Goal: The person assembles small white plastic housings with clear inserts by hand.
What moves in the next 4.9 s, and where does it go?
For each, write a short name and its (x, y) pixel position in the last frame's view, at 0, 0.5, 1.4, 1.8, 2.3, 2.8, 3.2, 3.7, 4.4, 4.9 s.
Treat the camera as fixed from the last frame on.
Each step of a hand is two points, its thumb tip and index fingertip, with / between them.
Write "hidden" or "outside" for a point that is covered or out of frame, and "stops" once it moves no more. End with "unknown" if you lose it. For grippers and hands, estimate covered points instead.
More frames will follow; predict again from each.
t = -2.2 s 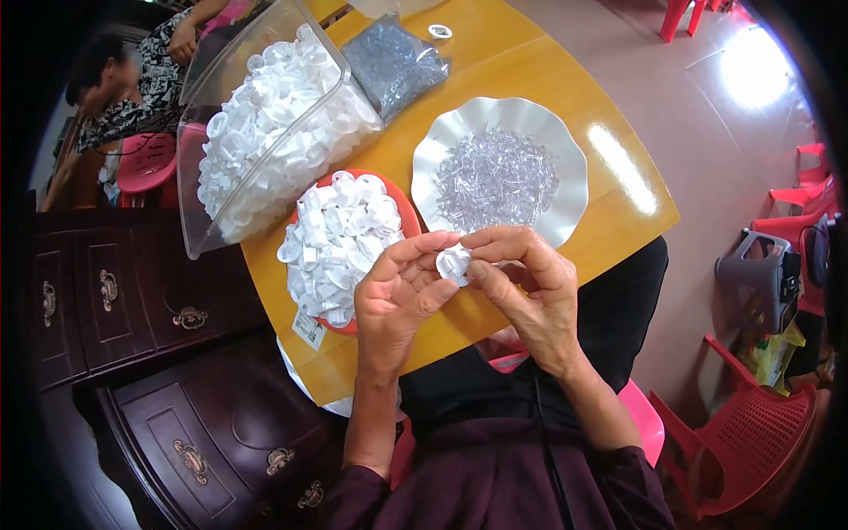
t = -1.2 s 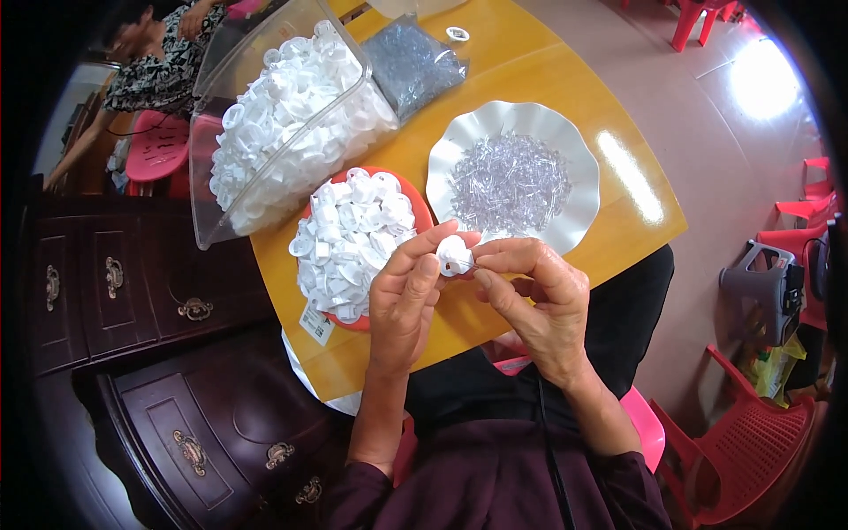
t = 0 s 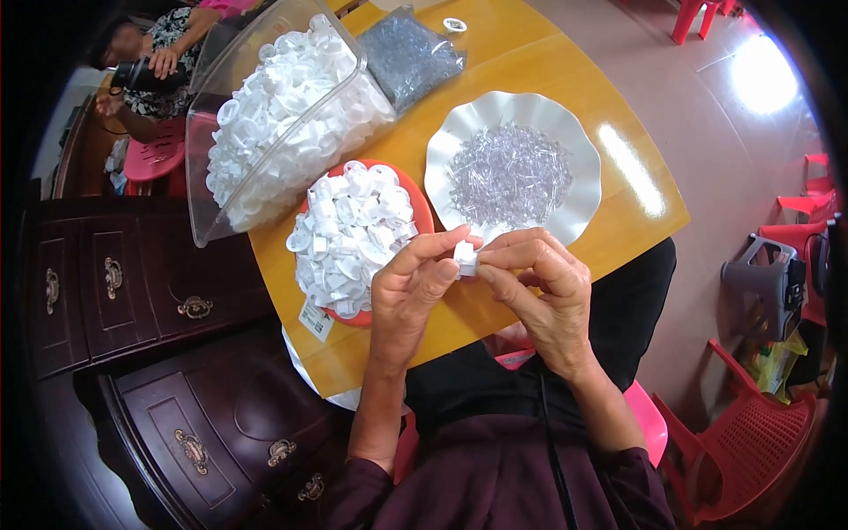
white plastic housing: (465, 258) (467, 265) (480, 275) (324, 151) hidden hidden hidden hidden hidden hidden
left hand: (451, 264)/(461, 229) (462, 287)/(459, 235) (479, 298)/(477, 255) (326, 180)/(312, 138) (279, 124)/(243, 88) (280, 119)/(250, 89) (280, 119)/(252, 87) (287, 122)/(254, 79) (280, 102)/(257, 74) (267, 83)/(244, 68)
right hand: (484, 271)/(490, 261) (493, 274)/(497, 266) (497, 280)/(499, 276) (525, 253)/(519, 245) (637, 193)/(628, 182) (626, 187)/(621, 177) (620, 187)/(619, 180) (615, 188)/(616, 184) (608, 196)/(609, 193) (607, 199)/(609, 198)

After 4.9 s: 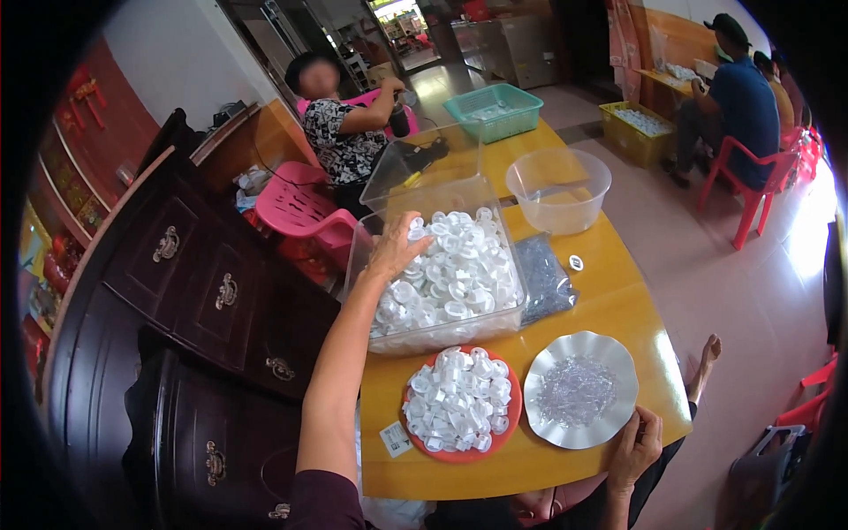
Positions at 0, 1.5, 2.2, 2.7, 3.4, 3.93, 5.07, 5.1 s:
small clear insert: hidden hidden hidden hidden (571, 426) (551, 443) (545, 458) (544, 457)
left hand: (431, 242)/(416, 215) (435, 313)/(430, 285) (434, 310)/(435, 285) (440, 298)/(433, 266) (543, 436)/(553, 415) (542, 448)/(545, 438) (482, 377)/(480, 353) (484, 380)/(483, 356)
right hand: (637, 413)/(639, 412) (598, 409)/(614, 379) (589, 405)/(594, 390) (595, 416)/(594, 402) (578, 432)/(578, 426) (554, 452)/(558, 444) (550, 463)/(553, 459) (549, 462)/(552, 457)

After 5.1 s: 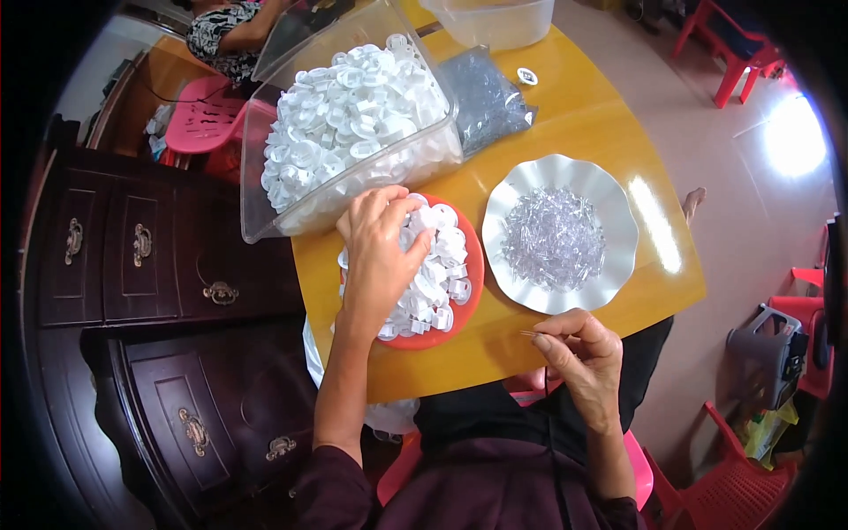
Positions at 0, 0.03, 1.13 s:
small clear insert: (529, 334) (527, 333) (513, 309)
left hand: (426, 233)/(416, 203) (429, 237)/(419, 205) (496, 321)/(495, 263)
right hand: (536, 341)/(539, 334) (534, 340)/(537, 333) (518, 321)/(525, 310)

